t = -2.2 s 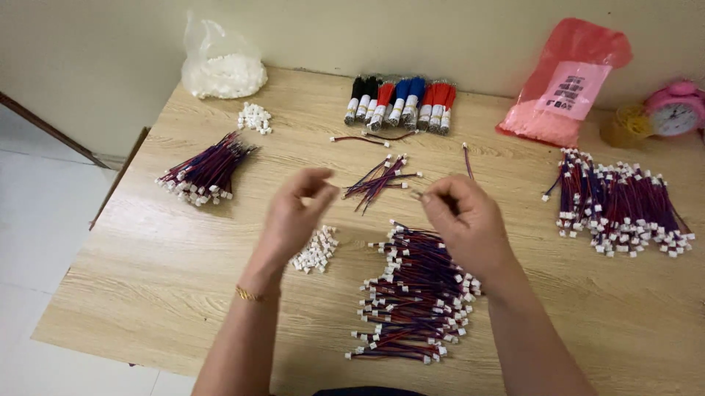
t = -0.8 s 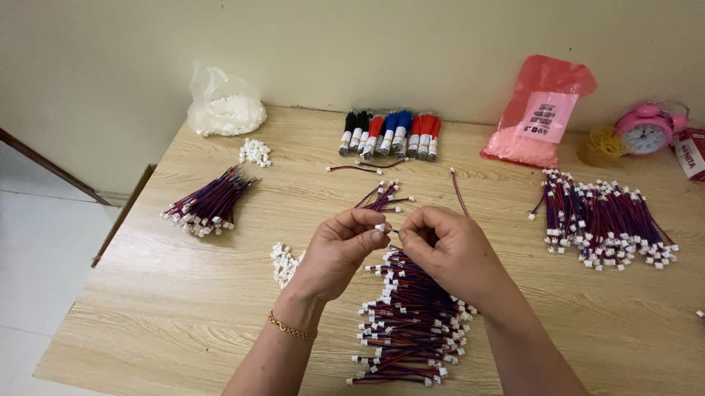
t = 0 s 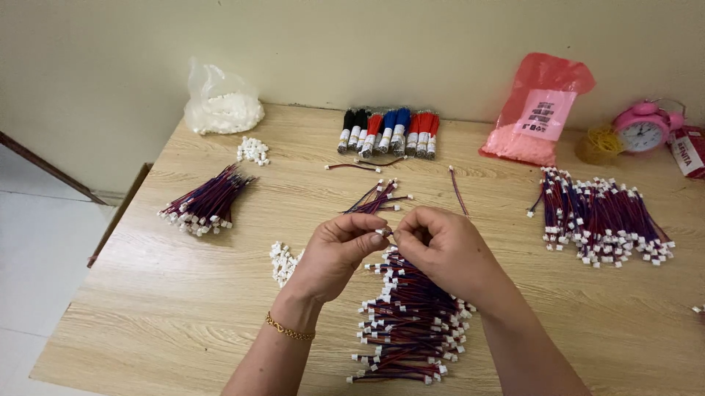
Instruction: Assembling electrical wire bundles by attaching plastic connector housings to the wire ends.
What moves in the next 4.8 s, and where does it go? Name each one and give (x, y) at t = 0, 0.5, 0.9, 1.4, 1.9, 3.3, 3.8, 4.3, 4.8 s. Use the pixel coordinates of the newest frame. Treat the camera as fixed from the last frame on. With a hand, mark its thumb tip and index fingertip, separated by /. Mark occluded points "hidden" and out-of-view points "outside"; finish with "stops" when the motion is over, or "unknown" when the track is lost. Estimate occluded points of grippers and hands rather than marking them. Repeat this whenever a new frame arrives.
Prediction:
red and blue wire pair: (394, 233) (393, 233) (392, 226) (394, 228) (396, 231) (415, 241) stops
red and blue wire pair: hidden hidden hidden hidden hidden (413, 164) (413, 208) (412, 220) (416, 214)
left hand: (381, 238)/(380, 224) (385, 236)/(386, 222) (379, 228)/(382, 217) (376, 229)/(382, 218) (378, 233)/(383, 222) (379, 197)/(377, 175) (412, 211)/(414, 207) (390, 220)/(395, 222) (388, 205)/(399, 206)
right hand: (396, 234)/(400, 242) (390, 234)/(398, 239) (394, 230)/(389, 226) (395, 229)/(398, 238) (399, 227)/(404, 237) (438, 172)/(439, 167) (421, 212)/(419, 193) (414, 226)/(418, 213) (426, 222)/(426, 224)

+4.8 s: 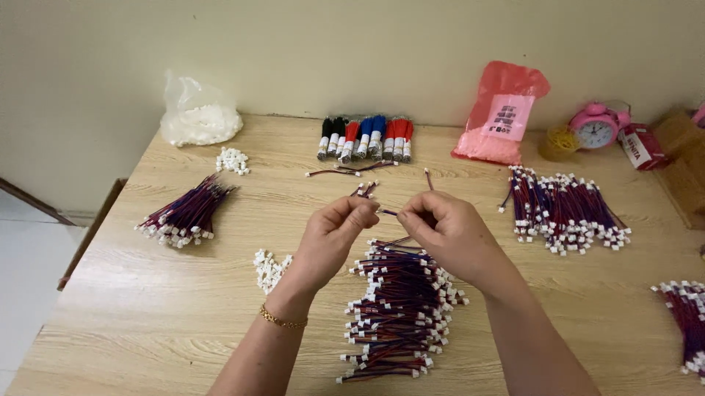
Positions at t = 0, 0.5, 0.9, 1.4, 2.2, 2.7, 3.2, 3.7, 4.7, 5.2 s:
red and blue wire pair: (394, 213) (381, 211) (386, 227) (384, 225) (389, 226) (388, 229) (385, 230) (386, 227) stops
left hand: (368, 205)/(378, 206) (365, 212)/(372, 214) (338, 239)/(339, 222) (312, 261)/(309, 260) (366, 221)/(371, 214) (366, 224)/(372, 218) (366, 226)/(371, 221) (378, 224)/(380, 225) (369, 218)/(374, 220) (371, 221)/(376, 221)
right hand: (404, 220)/(404, 222) (392, 214)/(388, 208) (391, 230)/(391, 230) (388, 230)/(387, 231) (390, 231)/(393, 235) (390, 234)/(395, 239) (387, 233)/(392, 238) (384, 231)/(389, 236) (394, 226)/(400, 233) (390, 223)/(395, 233)

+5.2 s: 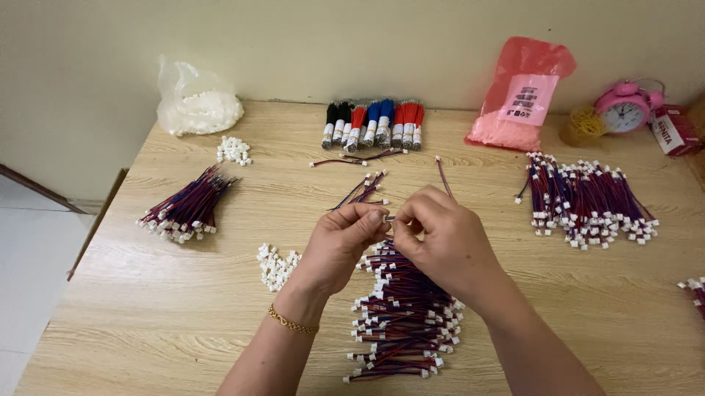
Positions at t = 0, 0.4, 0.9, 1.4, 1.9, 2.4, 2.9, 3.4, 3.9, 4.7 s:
red and blue wire pair: (394, 219) (402, 236) (405, 234) (405, 234) (405, 234) (405, 234) (405, 234) (405, 234) (405, 234) hidden
red and blue wire pair: hidden (366, 202) (367, 205) (394, 197) (389, 207) (394, 202) (403, 208) (398, 208) (397, 204) (389, 210)
small white connector housing: (383, 218) (383, 232) (379, 235) (379, 235) (379, 235) (379, 235) (379, 235) (379, 235) (379, 235) hidden
left hand: (377, 214)/(383, 213) (385, 243)/(383, 243) (366, 232)/(366, 224) (350, 217)/(351, 216) (393, 209)/(396, 196) (365, 210)/(368, 209) (387, 209)/(393, 210) (372, 202)/(382, 203) (378, 203)/(381, 206) (376, 206)/(378, 210)
right hand: (397, 219)/(403, 229) (405, 237)/(404, 229) (385, 210)/(389, 206) (423, 198)/(421, 192) (404, 211)/(400, 201) (423, 207)/(419, 194) (402, 212)/(402, 202) (405, 212)/(408, 217) (406, 204)/(405, 210) (389, 209)/(386, 209)

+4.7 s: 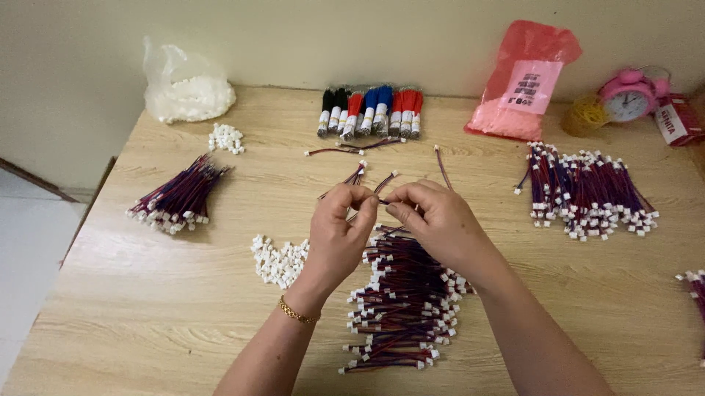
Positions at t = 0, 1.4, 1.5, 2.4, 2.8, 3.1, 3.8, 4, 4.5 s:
red and blue wire pair: (387, 202) (376, 229) (376, 229) (386, 222) (386, 224) (385, 224) (391, 221) stops
left hand: (374, 198)/(376, 202) (329, 240)/(332, 236) (334, 223)/(337, 220) (365, 217)/(370, 210) (373, 219)/(379, 218) (373, 218)/(378, 218) (365, 214)/(374, 207) stops
right hand: (387, 200)/(384, 201) (378, 231)/(380, 235) (378, 233)/(379, 238) (387, 224)/(390, 226) (385, 224)/(391, 227) (384, 225)/(387, 227) (395, 222)/(395, 229) (395, 224)/(397, 227) (389, 223)/(394, 228)

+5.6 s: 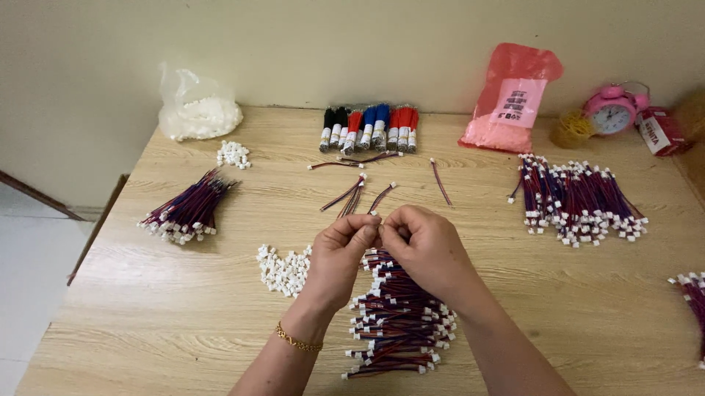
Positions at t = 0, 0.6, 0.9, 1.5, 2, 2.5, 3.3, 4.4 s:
red and blue wire pair: (382, 224) (390, 221) (387, 222) (394, 225) (398, 225) (402, 231) stops
red and blue wire pair: (378, 199) (378, 199) (378, 199) (378, 199) (378, 199) (378, 199) (387, 183) (396, 219)
left hand: (370, 226)/(376, 219) (372, 216)/(380, 210) (371, 217)/(379, 211) (374, 219)/(381, 215) (381, 223)/(386, 218) (390, 257)/(391, 255) (364, 204)/(364, 183) (352, 227)/(354, 227)
right hand: (382, 228)/(388, 234) (388, 229)/(389, 227) (392, 224)/(388, 223) (400, 224)/(405, 230) (398, 222)/(404, 230) (408, 205)/(411, 207) (411, 185)/(410, 181) (443, 217)/(444, 194)

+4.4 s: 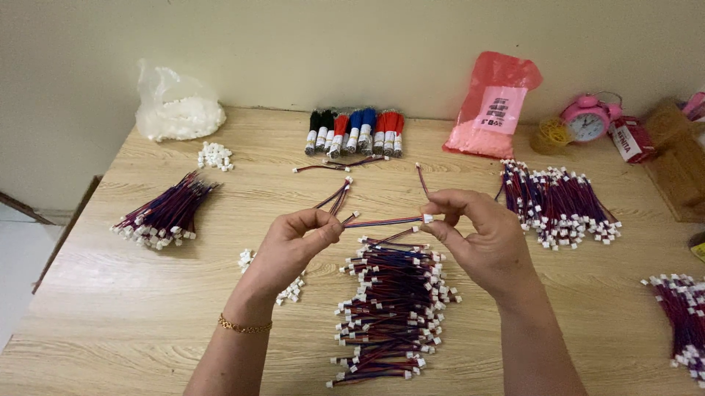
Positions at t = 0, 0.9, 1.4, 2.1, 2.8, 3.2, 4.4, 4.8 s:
left hand: (339, 231)/(341, 230) (366, 228)/(369, 230) (373, 220)/(370, 215) (370, 208)/(375, 215) (365, 210)/(370, 215) stops
right hand: (430, 220)/(431, 197) (377, 228)/(379, 228) (384, 223)/(384, 222) (381, 219)/(382, 222) (381, 217)/(382, 225) (378, 223)/(382, 225) (382, 221)/(385, 227) (382, 216)/(381, 215)

